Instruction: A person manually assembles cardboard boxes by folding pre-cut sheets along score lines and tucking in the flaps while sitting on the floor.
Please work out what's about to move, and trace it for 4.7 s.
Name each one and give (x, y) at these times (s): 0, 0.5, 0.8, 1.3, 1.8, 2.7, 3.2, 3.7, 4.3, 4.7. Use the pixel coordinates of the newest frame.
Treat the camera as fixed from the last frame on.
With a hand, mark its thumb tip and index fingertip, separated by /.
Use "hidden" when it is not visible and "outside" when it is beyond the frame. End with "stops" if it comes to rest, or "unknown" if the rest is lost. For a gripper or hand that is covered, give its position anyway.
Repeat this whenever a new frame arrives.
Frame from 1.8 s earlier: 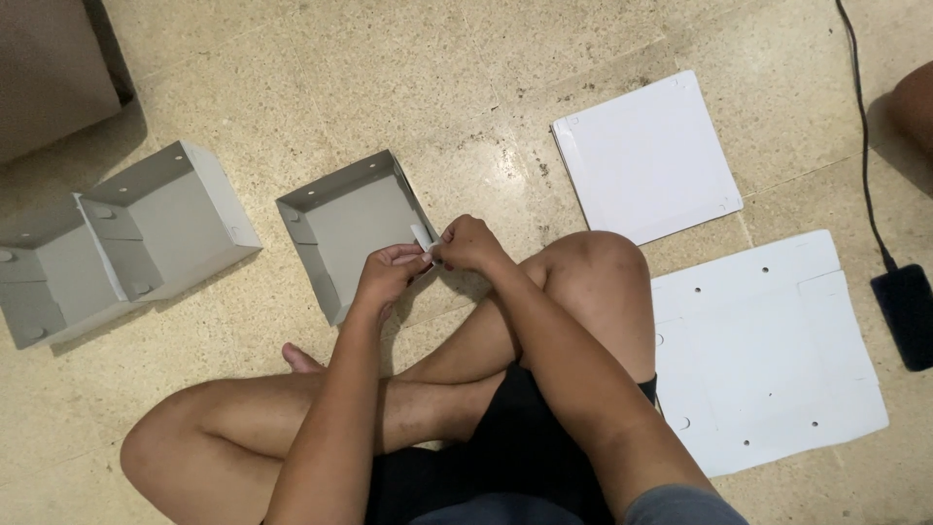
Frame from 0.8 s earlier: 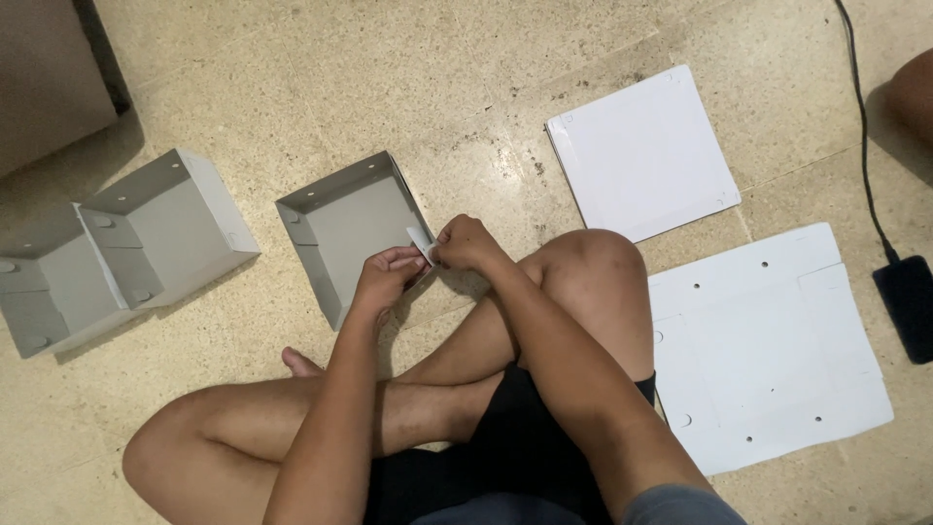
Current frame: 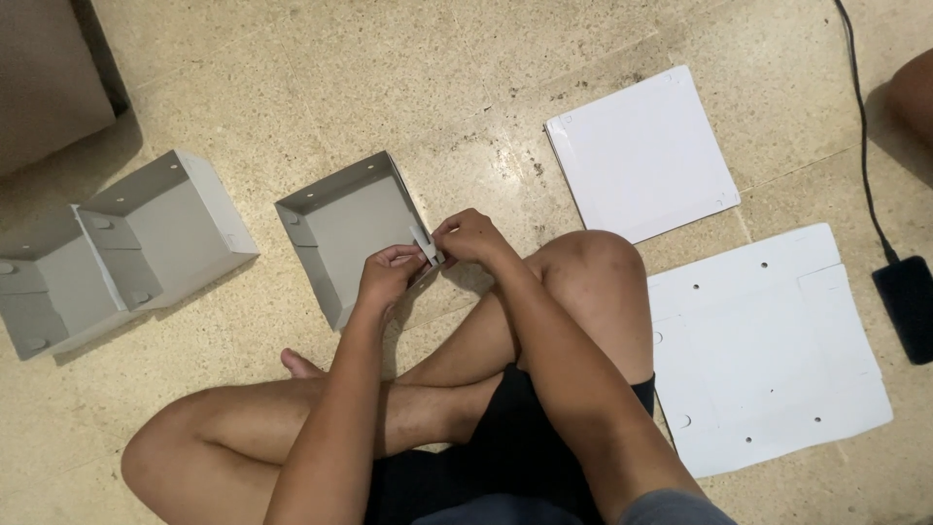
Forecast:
open grey cardboard box: (357, 236) (355, 242) (356, 244) (361, 239) (369, 240) (334, 243) (346, 237) (351, 234) (349, 233) (356, 228)
left hand: (423, 260)/(420, 252) (429, 257)/(424, 252) (432, 257)/(425, 252) (410, 260)/(411, 252) (296, 318)/(304, 320) (314, 298)/(320, 298) (326, 291)/(332, 288) (323, 288)/(329, 271) (335, 288)/(333, 270) (338, 292)/(334, 272)
right hand: (432, 243)/(437, 245) (438, 247)/(435, 248) (440, 247)/(439, 248) (439, 254)/(453, 254) (436, 259)/(455, 260) (364, 273)/(380, 269) (333, 299)/(346, 298) (336, 299)/(345, 291) (340, 296)/(346, 287) (359, 286)/(362, 280)

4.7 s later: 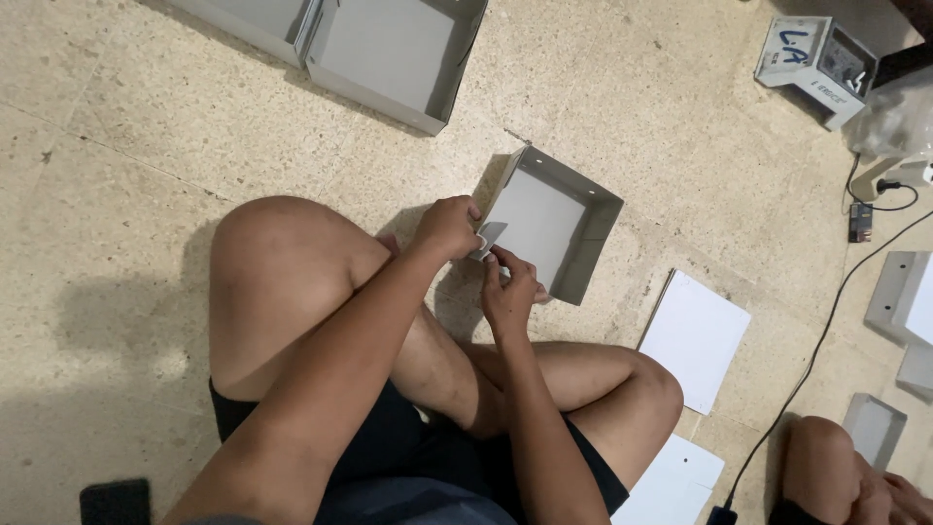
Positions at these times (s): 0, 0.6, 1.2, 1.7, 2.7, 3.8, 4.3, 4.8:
left hand: (471, 241)/(474, 220) (477, 245)/(476, 228) (483, 247)/(475, 233) (479, 241)/(477, 235) (491, 221)/(477, 239) (504, 225)/(471, 234) (515, 226)/(467, 228) (524, 230)/(472, 231)
right hand: (496, 258)/(492, 251) (492, 257)/(491, 247) (494, 254)/(495, 243) (495, 252)/(494, 241) (486, 269)/(491, 237) (497, 271)/(517, 246) (771, 437)/(798, 434) unknown

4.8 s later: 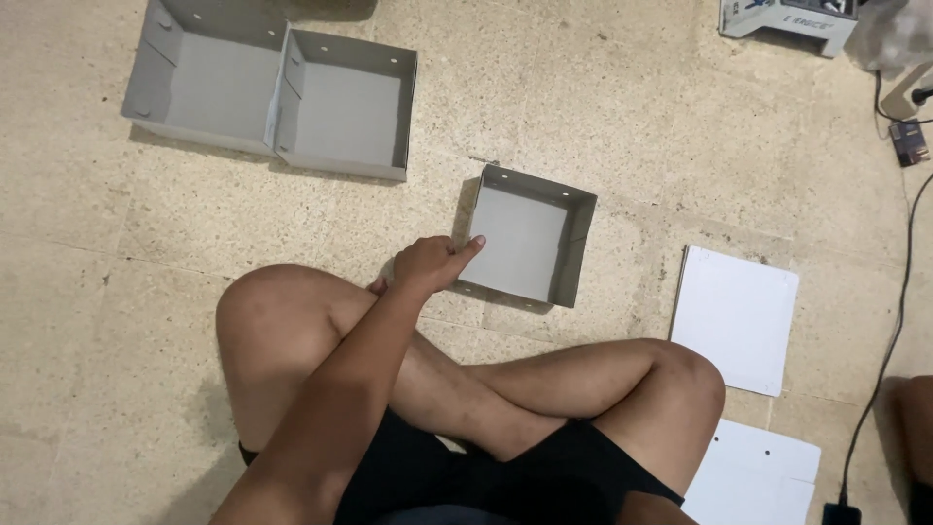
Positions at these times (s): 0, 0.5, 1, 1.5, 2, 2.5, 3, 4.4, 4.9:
open grey cardboard box: (526, 238) (523, 235) (519, 236) (518, 243) (516, 246) (515, 244) (512, 252) (508, 259) (512, 245)
left hand: (484, 240)/(451, 254) (466, 262)/(444, 266) (451, 256)/(438, 274) (452, 270)/(439, 281) (454, 272)/(437, 285) (451, 267)/(433, 279) (447, 261)/(433, 277) (459, 277)/(422, 289) (440, 273)/(427, 287)

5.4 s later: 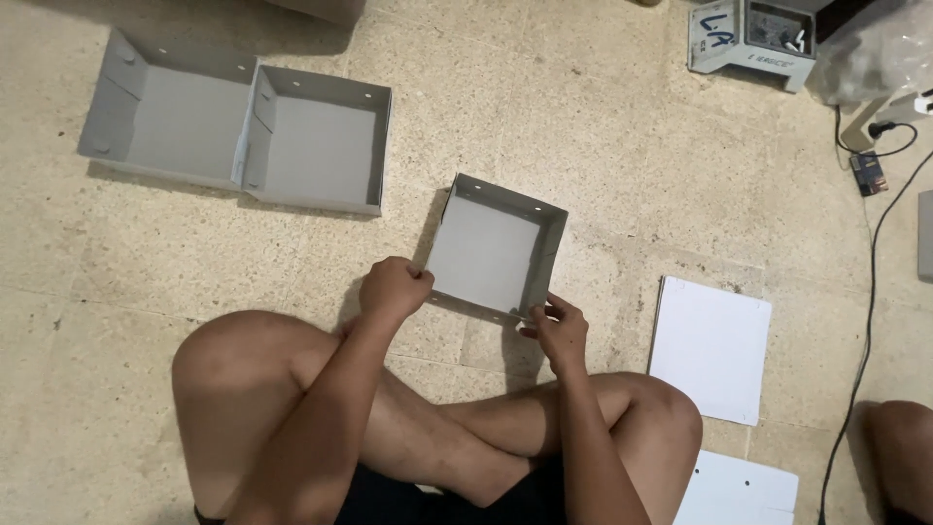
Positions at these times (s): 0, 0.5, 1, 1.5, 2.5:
open grey cardboard box: (494, 248) (485, 244) (292, 223) (98, 256) (155, 230)
left hand: (425, 276)/(413, 286) (410, 268)/(407, 278) (176, 259)/(178, 282) outside/(0, 320) (65, 278)/(74, 279)
right hand: (533, 307)/(543, 292) (538, 304)/(534, 304) (391, 294)/(388, 306) (189, 310)/(206, 319) (221, 285)/(235, 293)

